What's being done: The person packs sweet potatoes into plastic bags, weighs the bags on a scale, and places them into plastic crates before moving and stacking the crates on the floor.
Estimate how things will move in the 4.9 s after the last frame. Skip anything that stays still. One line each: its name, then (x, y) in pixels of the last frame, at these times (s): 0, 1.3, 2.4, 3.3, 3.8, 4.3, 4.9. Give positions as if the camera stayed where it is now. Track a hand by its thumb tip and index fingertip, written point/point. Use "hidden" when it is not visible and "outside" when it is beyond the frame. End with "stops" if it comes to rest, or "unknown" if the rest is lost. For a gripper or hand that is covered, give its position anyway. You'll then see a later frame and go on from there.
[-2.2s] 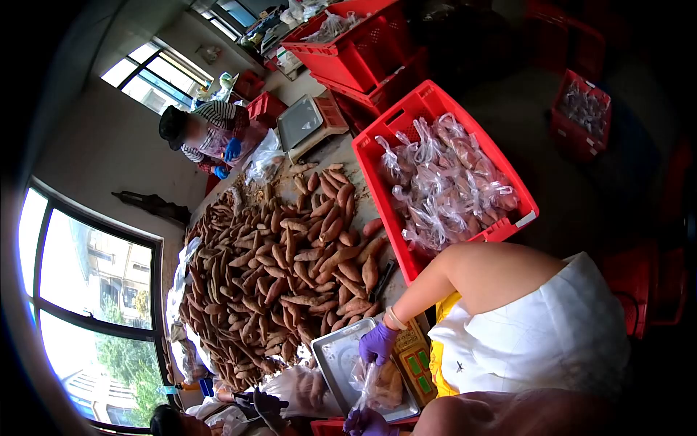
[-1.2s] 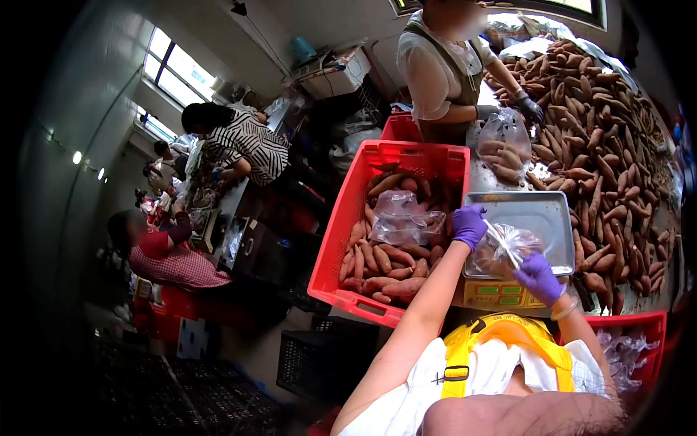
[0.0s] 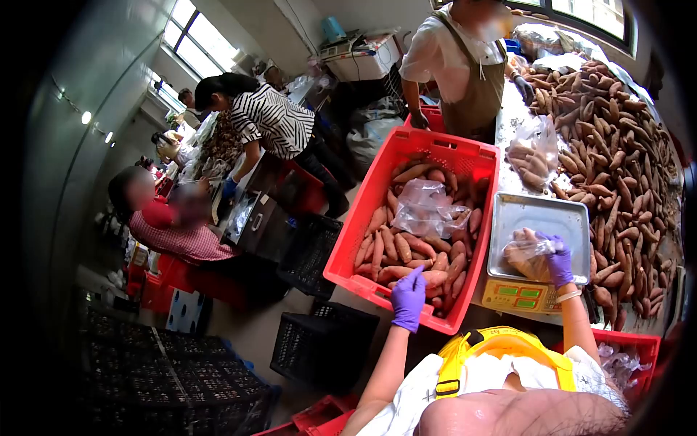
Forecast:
clear plastic bag of sweet potatoes: (530, 255) hidden (628, 374) (627, 371) (627, 371) hidden hidden
left hand: (422, 276)/(420, 266) (484, 293)/(478, 290) (435, 335)/(428, 329) unknown

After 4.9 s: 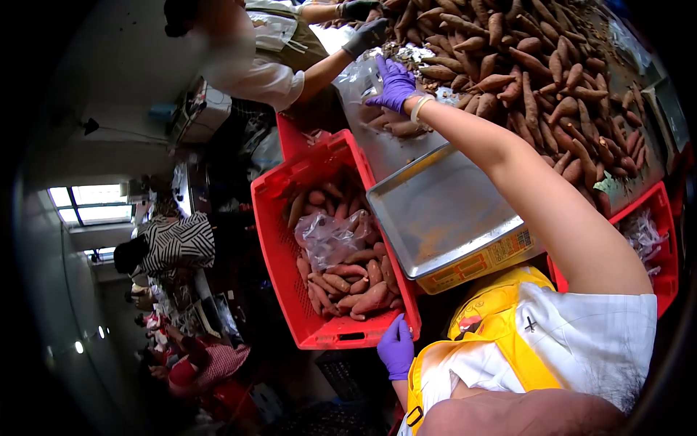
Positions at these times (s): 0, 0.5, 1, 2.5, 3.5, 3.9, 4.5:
clear plastic bag of sweet potatoes: (381, 104) (359, 108) (455, 219) (469, 243) (460, 245) (460, 245) (466, 254)
left hand: (403, 322)/(402, 316) (383, 322)/(380, 314) (418, 282)/(403, 260) (423, 316)/(425, 277) (414, 292)/(391, 271) (390, 312)/(359, 290) (402, 298)/(412, 287)
right hand: (369, 100)/(381, 54) (302, 50)/(303, 68) (484, 186)/(477, 179) (501, 234)/(501, 223) (509, 197)/(507, 183) (575, 181)/(565, 154) (548, 228)/(545, 202)

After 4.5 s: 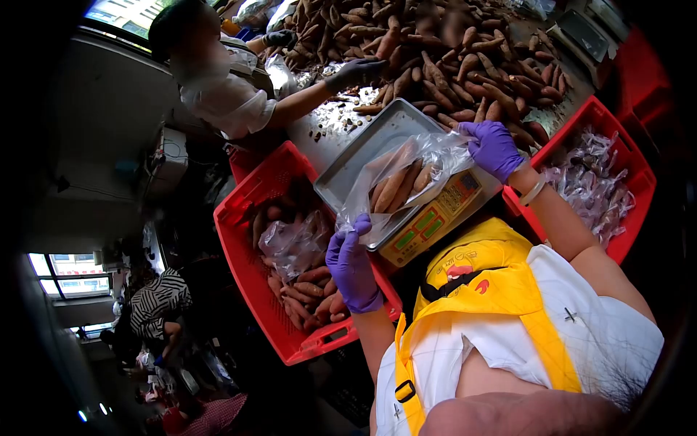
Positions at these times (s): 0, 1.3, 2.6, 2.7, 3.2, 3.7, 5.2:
left hand: (352, 234)/(358, 221) (361, 222)/(362, 199) (386, 200)/(389, 194) (391, 208)/(388, 199) (321, 315)/(293, 319) (328, 323)/(303, 324) (331, 315)/(315, 319)
right hand: (474, 144)/(462, 125) (433, 205)/(417, 188) (435, 171)/(420, 165) (438, 175)/(422, 164) (435, 172)/(422, 164) (432, 170)/(424, 159) (432, 176)/(422, 169)

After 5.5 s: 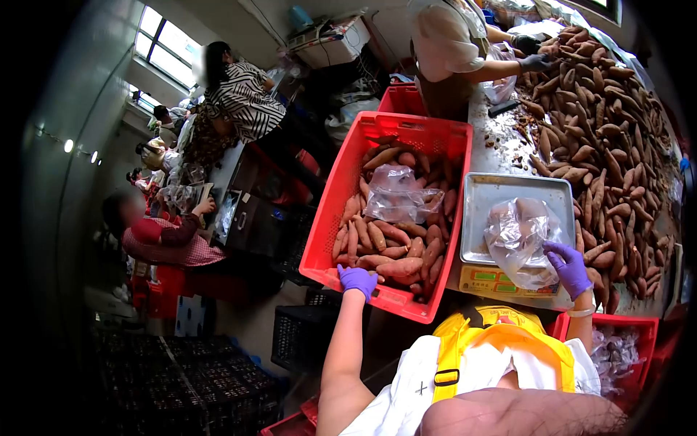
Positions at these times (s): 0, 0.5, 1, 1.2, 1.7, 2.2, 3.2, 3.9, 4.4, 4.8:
clear plastic bag of sweet potatoes: (522, 238) (522, 238) (522, 238) (522, 238) (523, 238) (523, 232) (540, 226) (536, 231) stops
plump tan sweet potato: hidden hidden (559, 236) (559, 236) (559, 236) (540, 237) hidden hidden hidden hidden
long slender sweet potato: hidden hidden hidden hidden hidden hidden hidden (552, 207) (537, 216) (537, 216)
left hand: (377, 279)/(364, 272) (423, 245)/(414, 224) (540, 244)/(542, 202) (515, 235)/(512, 196) (522, 243)/(515, 218) (531, 217)/(534, 206) (544, 200)/(532, 187) (529, 208)/(527, 188) (527, 220)/(526, 198) (522, 221)/(522, 202)
right hand: (550, 256)/(548, 247) (558, 259)/(557, 249) (556, 260)/(557, 246) (565, 256)/(570, 234) (549, 263)/(556, 234) (542, 246)/(544, 230) (597, 170)/(596, 168) (593, 190)/(587, 185) (582, 248)/(586, 248) (627, 219)/(620, 216)

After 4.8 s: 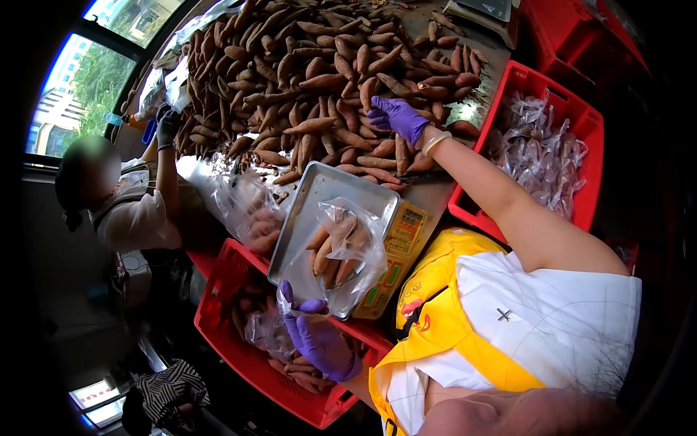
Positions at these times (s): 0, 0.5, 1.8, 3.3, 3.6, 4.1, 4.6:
clear plastic bag of sweet potatoes: (340, 251) (341, 243) (325, 279) (337, 263) (342, 276) (367, 273) (349, 285)
small reddish sweet potato: hidden (350, 137) (332, 276) (335, 277) (339, 287) hidden hidden
left hand: (300, 322)/(288, 296) (298, 318)/(287, 291) (286, 336)/(280, 308) (305, 307)/(300, 299) (305, 324)/(303, 296) (316, 300)/(308, 280) (308, 291)/(304, 285)
right hand: (376, 102)/(369, 109) (358, 148)/(356, 134) (334, 271)/(321, 270) (381, 212)/(369, 184) (358, 228)/(352, 229) (317, 293)/(312, 301) (313, 272)/(311, 270)

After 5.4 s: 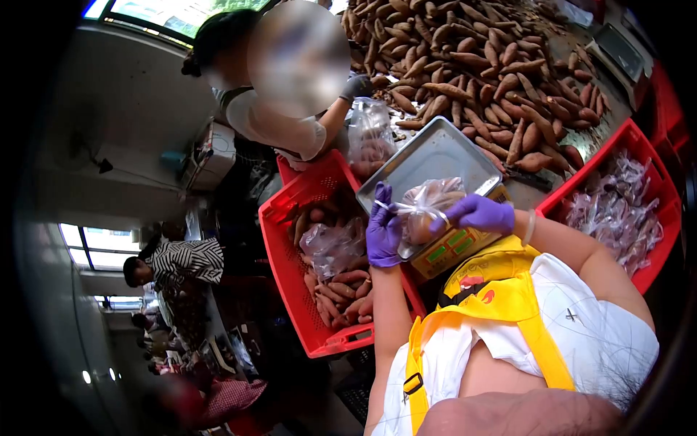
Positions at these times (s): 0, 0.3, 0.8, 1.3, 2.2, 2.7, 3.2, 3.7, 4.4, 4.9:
clear plastic bag of sweet potatoes: (431, 209) (431, 218) (457, 221) (640, 195) (627, 183) stops
clear plastic bag of sweet potatoes: hidden hidden (630, 117) (630, 117) (594, 105) (534, 89) (456, 176) (445, 177) (427, 185) (417, 183)
left hand: (385, 210)/(380, 188) (423, 211)/(417, 194) (437, 173)/(431, 142) (453, 218)/(453, 201) (456, 238)/(456, 223) (430, 222)/(428, 207) (410, 205)/(404, 194) (391, 234)/(363, 220) (389, 218)/(366, 198) (347, 219)/(365, 206)
right hand: (456, 224)/(436, 224) (409, 212)/(395, 197) (438, 206)/(437, 195) (652, 198)/(650, 197) (595, 85)/(599, 85) (526, 26)/(512, 30) (434, 207)/(426, 179) (488, 196)/(521, 134) (481, 151)/(478, 147) (447, 162)/(443, 157)

